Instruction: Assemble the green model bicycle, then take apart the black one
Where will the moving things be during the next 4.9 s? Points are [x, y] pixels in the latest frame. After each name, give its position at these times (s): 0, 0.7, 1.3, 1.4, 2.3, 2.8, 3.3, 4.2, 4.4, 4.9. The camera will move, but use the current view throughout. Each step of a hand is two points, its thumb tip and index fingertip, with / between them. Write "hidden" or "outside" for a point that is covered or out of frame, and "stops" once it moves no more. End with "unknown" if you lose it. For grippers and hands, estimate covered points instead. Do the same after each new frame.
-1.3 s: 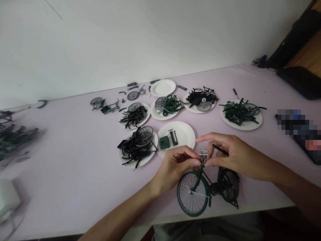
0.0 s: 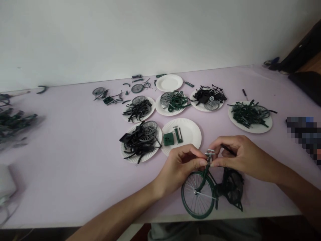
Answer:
green model bicycle: [215, 187] [204, 159] [205, 150] stops
small black screwdriver: [227, 149] [244, 138] [222, 143] stops
left hand: [211, 162]/[205, 162] [193, 146]/[187, 143] [196, 145]/[184, 141] [196, 145]/[185, 141] [196, 147]/[186, 143] [196, 147]/[186, 142] [196, 148]/[186, 144] [195, 146]/[184, 143] [195, 145]/[184, 142] [197, 146]/[186, 142]
right hand: [208, 163]/[208, 157] [238, 142]/[245, 140] [222, 144]/[226, 143] [221, 144]/[225, 143] [221, 143]/[224, 144] [223, 142]/[225, 142] [223, 142]/[225, 143] [222, 142]/[223, 143] [222, 143]/[222, 144] [220, 141]/[226, 148]

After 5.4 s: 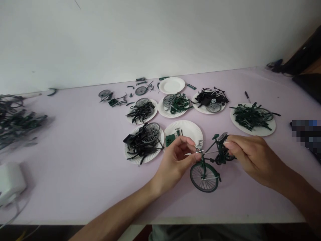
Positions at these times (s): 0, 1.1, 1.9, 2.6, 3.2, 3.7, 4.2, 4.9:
green model bicycle: [210, 161] [207, 161] [208, 165] [207, 166] [209, 168] [210, 166] [213, 157] [199, 145]
small black screwdriver: [222, 151] [222, 155] [214, 156] [211, 156] [209, 159] [212, 165] [239, 171] hidden
left hand: [204, 154]/[192, 147] [202, 154]/[193, 145] [204, 156]/[195, 148] [204, 156]/[194, 147] [206, 159]/[195, 147] [202, 163]/[197, 154] [199, 180]/[210, 178] [177, 158]/[175, 152]
right hand: [225, 144]/[238, 159] [215, 158]/[218, 155] [212, 156]/[224, 162] [212, 157]/[221, 162] [213, 162]/[221, 166] [215, 165]/[225, 177] [217, 165]/[222, 191] [243, 131]/[239, 133]

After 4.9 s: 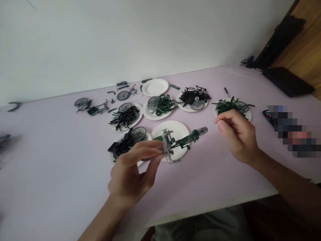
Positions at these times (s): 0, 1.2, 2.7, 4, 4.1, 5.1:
green model bicycle: [181, 143] [185, 126] [185, 128] [189, 131] stops
small black screwdriver: hidden [213, 128] [213, 129] [220, 141] [208, 154] [213, 155]
green miniature pannier bag: [158, 140] [158, 140] [168, 144] [191, 157] [192, 158] [202, 167]
paper plate with small accessories: [171, 139] [171, 139] [184, 151] [179, 152] stops
left hand: [161, 158]/[155, 153] [157, 141]/[158, 140] [173, 153]/[180, 148] [183, 164]/[194, 150] [185, 168]/[199, 155] [188, 174]/[200, 166]
right hand: [219, 124]/[215, 126] [201, 129]/[206, 135] [201, 130]/[198, 127] [205, 148]/[202, 141] [197, 164]/[191, 152] [200, 169]/[188, 163]

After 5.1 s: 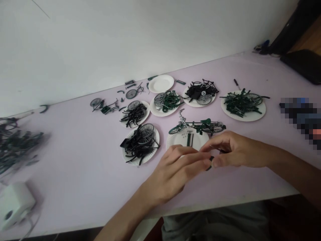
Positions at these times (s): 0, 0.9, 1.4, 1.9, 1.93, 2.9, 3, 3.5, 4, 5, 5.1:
green model bicycle: [197, 127] [197, 127] [197, 127] [197, 127] [197, 127] [191, 131] [190, 132] [191, 131] [191, 130] [190, 138] [190, 138]
small black screwdriver: [222, 151] [222, 156] [219, 156] [242, 140] [246, 134] [229, 127] [227, 127] [222, 127] [228, 123] [224, 131] [223, 131]
green miniature pannier bag: [210, 163] [209, 169] [209, 172] [220, 146] [225, 139] [214, 127] [212, 127] [209, 126] [208, 124] [209, 137] [208, 137]
left hand: [196, 169]/[208, 162] [209, 180]/[215, 166] [206, 175]/[209, 168] [182, 146]/[173, 132] [177, 142]/[169, 129] [181, 137]/[179, 135] [180, 137]/[179, 135] [181, 138]/[180, 138] [179, 137]/[179, 139] [171, 139]/[172, 140] [171, 138]/[172, 139]
right hand: [208, 165]/[196, 158] [220, 189]/[203, 165] [218, 195]/[203, 169] [216, 158]/[208, 140] [219, 150]/[213, 133] [216, 135]/[213, 126] [215, 133]/[211, 125] [211, 129]/[209, 123] [213, 128]/[213, 121] [207, 144]/[204, 131] [206, 143]/[204, 130]

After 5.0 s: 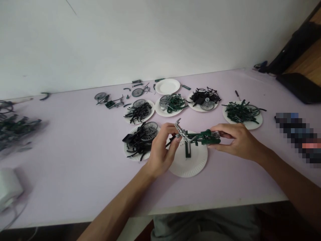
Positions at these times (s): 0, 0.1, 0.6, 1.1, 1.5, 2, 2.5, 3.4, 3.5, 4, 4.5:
green model bicycle: [194, 138] [194, 138] [193, 137] [191, 135] [194, 133] [193, 135] [197, 127] [198, 117] [198, 116] [200, 114] [202, 115]
small black screwdriver: [225, 135] [225, 135] [224, 136] [225, 136] [224, 135] [221, 135] [223, 132] [227, 121] stops
green miniature pannier bag: [211, 139] [210, 139] [211, 139] [211, 136] [209, 135] [207, 136] [208, 130] [210, 119] [209, 118] [212, 116] [213, 115]
miniature green bicycle pump: [188, 149] [188, 149] [188, 149] [188, 149] [189, 147] [194, 148] [195, 137] [194, 121] stops
paper plate with small accessories: [188, 155] [188, 155] [188, 155] [188, 155] [188, 154] [187, 155] [191, 142] [191, 124] stops
left hand: [178, 137]/[179, 138] [178, 136]/[179, 137] [177, 135]/[178, 135] [171, 137]/[173, 135] [188, 161]/[196, 155] [191, 163]/[195, 156] [184, 160]/[192, 151] [191, 139]/[194, 134] [191, 139]/[194, 135] [181, 129]/[184, 121] [183, 130]/[187, 120]
right hand: [209, 145]/[207, 134] [208, 144]/[207, 133] [209, 145]/[203, 131] [210, 142]/[207, 132] [210, 142]/[207, 132] [209, 144]/[206, 132] [210, 136]/[209, 127] [215, 124]/[215, 116] [214, 122]/[215, 115] [216, 121]/[216, 116] [215, 124]/[217, 118]

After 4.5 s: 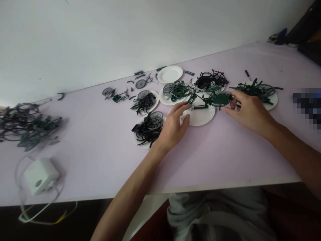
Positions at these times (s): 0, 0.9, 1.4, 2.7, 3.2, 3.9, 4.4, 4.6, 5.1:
small black screwdriver: [237, 103] [239, 101] [240, 100] [241, 96] [243, 98] [246, 107] hidden hidden hidden
paper plate of black bicycle parts: [149, 129] [149, 129] [149, 129] [149, 129] [149, 129] [151, 128] [169, 140] [196, 157] [229, 152]
left hand: [188, 116]/[192, 106] [190, 115]/[193, 105] [189, 116]/[194, 106] [189, 118]/[193, 107] [184, 116]/[188, 109] [153, 148]/[160, 147] [168, 168]/[174, 162] [189, 199]/[195, 190] [205, 154]/[210, 149]
right hand: [222, 108]/[224, 101] [219, 106]/[220, 105] [223, 106]/[225, 97] [229, 98]/[226, 88] [231, 98]/[231, 85] [234, 103]/[229, 90] [223, 117]/[215, 107] [223, 119]/[214, 112] [236, 106]/[226, 104]

